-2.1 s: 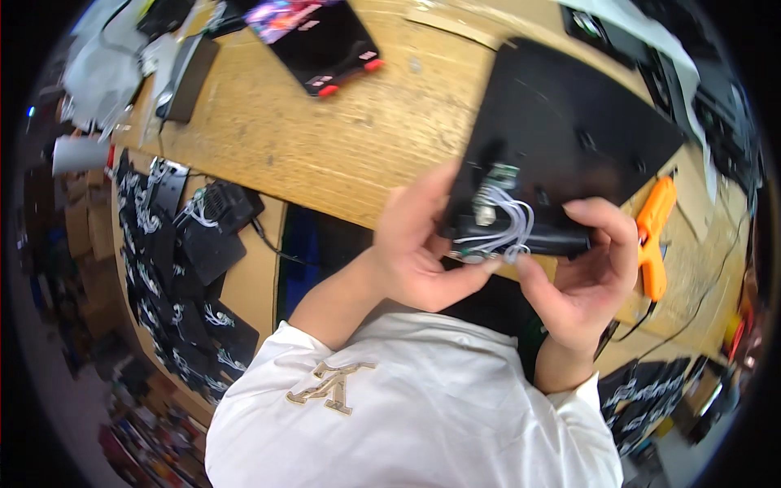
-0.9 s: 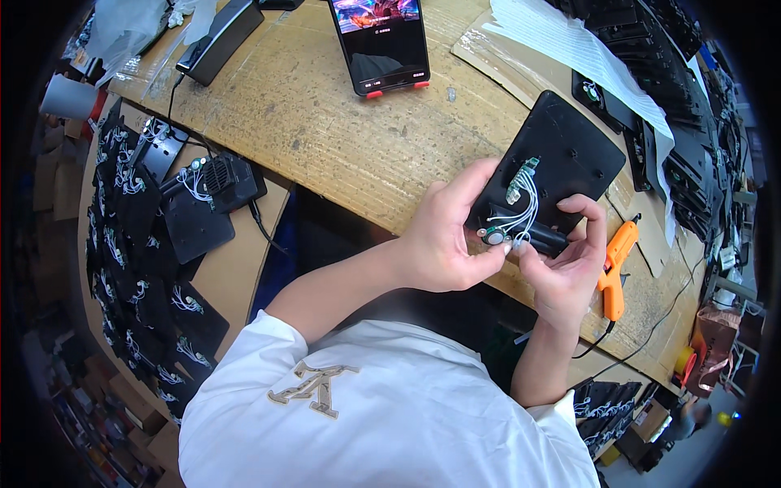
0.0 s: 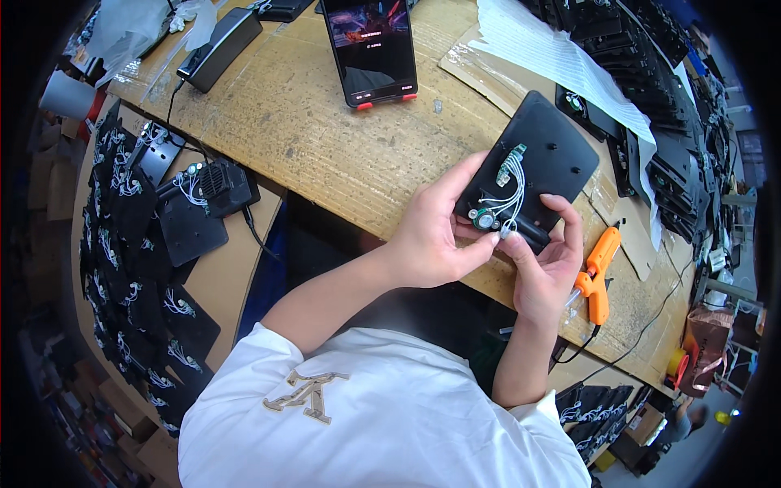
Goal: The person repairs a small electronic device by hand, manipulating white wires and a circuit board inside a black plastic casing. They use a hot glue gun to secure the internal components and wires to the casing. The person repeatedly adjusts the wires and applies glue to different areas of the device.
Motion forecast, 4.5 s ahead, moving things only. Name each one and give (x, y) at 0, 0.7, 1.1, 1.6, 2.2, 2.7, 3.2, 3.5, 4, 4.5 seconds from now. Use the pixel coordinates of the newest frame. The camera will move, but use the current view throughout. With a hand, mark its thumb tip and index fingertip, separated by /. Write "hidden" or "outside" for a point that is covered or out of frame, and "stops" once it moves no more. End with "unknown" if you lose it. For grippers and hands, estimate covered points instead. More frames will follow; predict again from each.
black plastic casing with white wires and circuit board: (528, 168) (529, 171) (528, 170) (519, 170) (510, 176) (512, 173) (514, 173) (518, 171) (519, 174) (522, 176)
left hand: (496, 235)/(496, 153) (498, 234)/(497, 156) (495, 237)/(490, 154) (491, 241)/(485, 143) (496, 241)/(480, 138) (500, 238)/(486, 143) (499, 242)/(486, 147) (498, 246)/(484, 147) (499, 244)/(487, 149) (500, 251)/(490, 150)
right hand: (503, 237)/(544, 195) (504, 235)/(570, 184) (503, 233)/(580, 184) (508, 229)/(563, 185) (530, 220)/(543, 182) (529, 220)/(549, 183) (527, 222)/(551, 183) (532, 222)/(549, 181) stops

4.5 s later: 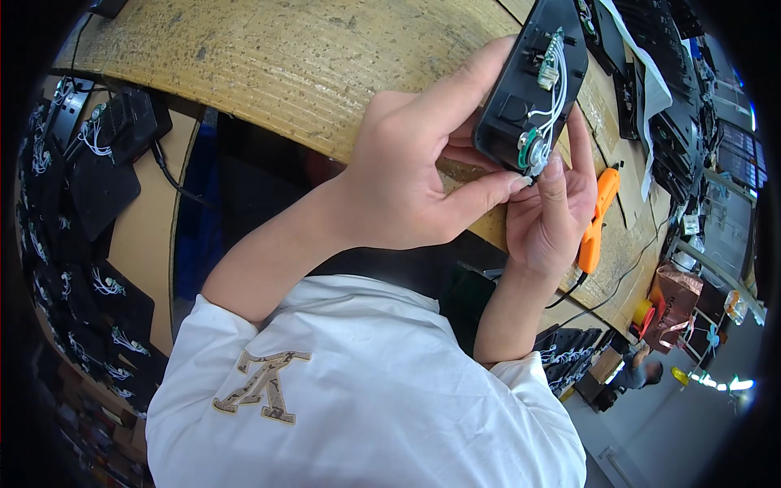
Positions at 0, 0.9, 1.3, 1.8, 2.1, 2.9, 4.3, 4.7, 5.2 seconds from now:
black plastic casing with white wires and circuit board: (539, 85) (533, 87) (538, 84) (392, 357) (388, 329) (361, 325) (367, 341) (369, 350) (392, 357)
left hand: (506, 179)/(507, 39) (505, 181)/(494, 41) (503, 176)/(500, 40) (430, 345)/(470, 282) (385, 276)/(403, 243) (369, 319)/(404, 292) (369, 344)/(391, 325) (370, 347)/(393, 330) (375, 354)/(397, 342)
right hand: (551, 147)/(565, 103) (536, 158)/(563, 105) (534, 157)/(566, 107) (451, 351)/(523, 212) (433, 308)/(450, 256) (403, 312)/(422, 283) (420, 345)/(413, 313) (417, 345)/(410, 321) (416, 347)/(424, 315)

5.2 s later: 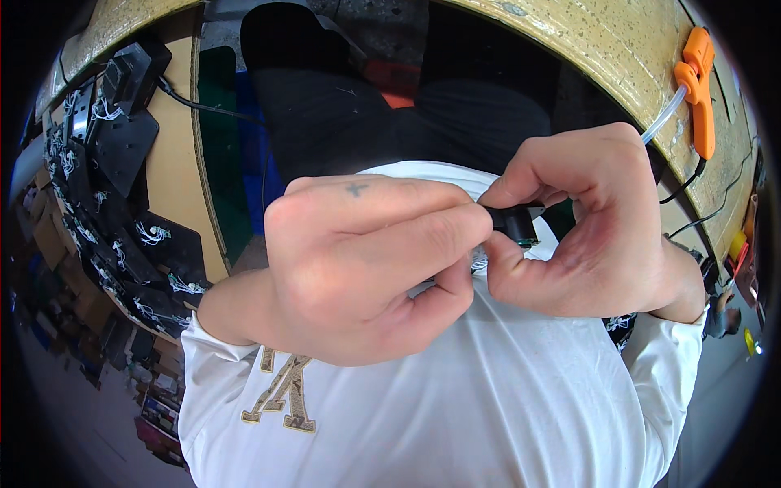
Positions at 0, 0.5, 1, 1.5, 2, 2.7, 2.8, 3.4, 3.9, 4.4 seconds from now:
black plastic casing with white wires and circuit board: (470, 250) (426, 232) (523, 301) (459, 226) (448, 216) (470, 14) outside hidden outside outside
orange hot glue gun: (697, 88) (697, 88) (697, 88) (697, 88) (697, 88) (697, 88) (697, 88) (721, 110) hidden (620, 6)
left hand: (443, 245)/(473, 221) (470, 263)/(456, 178) (514, 310)/(534, 268) (484, 244)/(496, 187) (469, 218)/(476, 174) (406, 90)/outside outside unknown
right hand: (506, 239)/(513, 179) (502, 226)/(493, 197) (535, 298)/(510, 255) (534, 215)/(504, 174) (494, 192)/(496, 174) (635, 98)/(637, 52) (659, 86)/(667, 47) (704, 133)/(708, 119) unknown

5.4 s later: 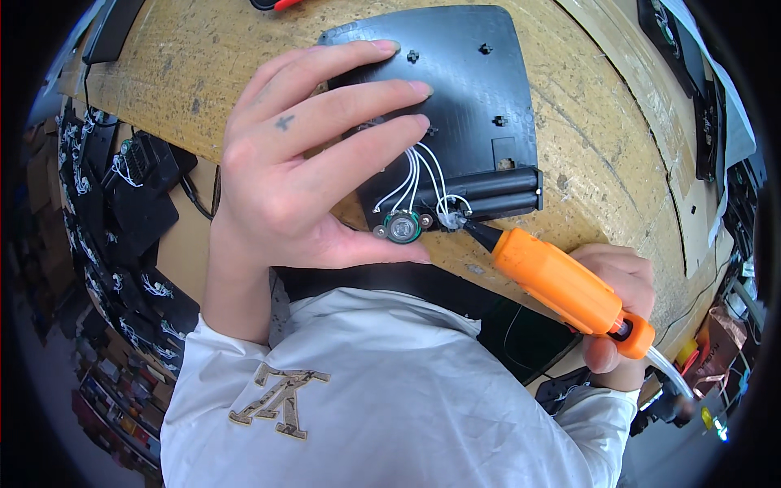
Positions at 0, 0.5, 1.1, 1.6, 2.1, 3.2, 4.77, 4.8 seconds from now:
black plastic casing with white wires and circuit board: (441, 120) (442, 121) (444, 120) (453, 97) (433, 136) (355, 129) (330, 126) (328, 126)
orange hot glue gun: (564, 284) (561, 286) (551, 290) (626, 245) (648, 216) (600, 265) (583, 269) (581, 269)
right hand: (572, 394)/(563, 292) (562, 392)/(572, 305) (553, 369)/(572, 310) (681, 294)/(600, 269) (697, 236)/(628, 247) (631, 350)/(578, 273) (593, 381)/(577, 293) (591, 382)/(577, 293)

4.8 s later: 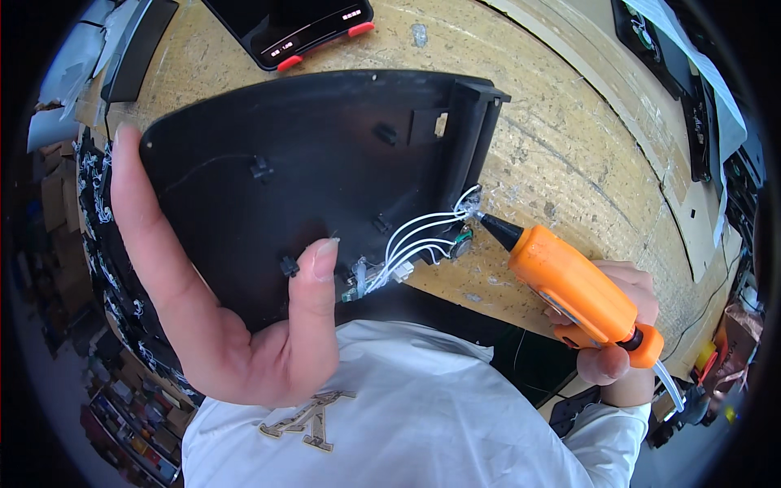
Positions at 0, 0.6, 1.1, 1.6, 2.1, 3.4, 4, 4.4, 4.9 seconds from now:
black plastic casing with white wires and circuit board: (327, 183) (326, 170) (362, 180) (360, 179) (361, 177) (365, 186) (367, 190) stops
orange hot glue gun: (575, 288) (566, 280) (566, 273) (557, 269) (565, 270) (570, 273) (568, 280) (574, 279) (572, 273)
left hand: (297, 238)/(128, 145) (299, 211)/(174, 113) (326, 191)/(254, 110) (325, 195)/(253, 110) (325, 192)/(255, 110) (318, 184)/(280, 111) stops
right hand: (588, 395)/(574, 312) (581, 384)/(566, 299) (579, 382)/(565, 291) (557, 352)/(560, 289) (579, 349)/(568, 290) (609, 353)/(568, 289) (595, 376)/(572, 300) (608, 371)/(574, 298) (610, 359)/(576, 300)

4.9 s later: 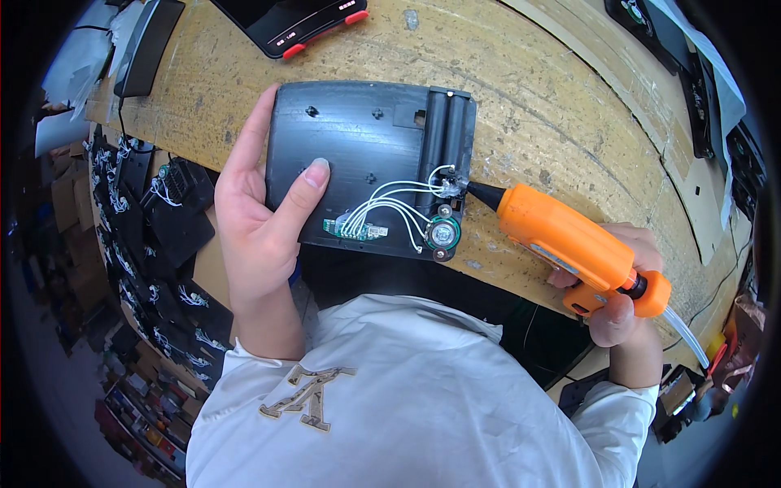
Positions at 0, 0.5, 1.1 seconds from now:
right hand: (610, 327)/(577, 272) (592, 326)/(574, 271) (596, 325)/(571, 261)

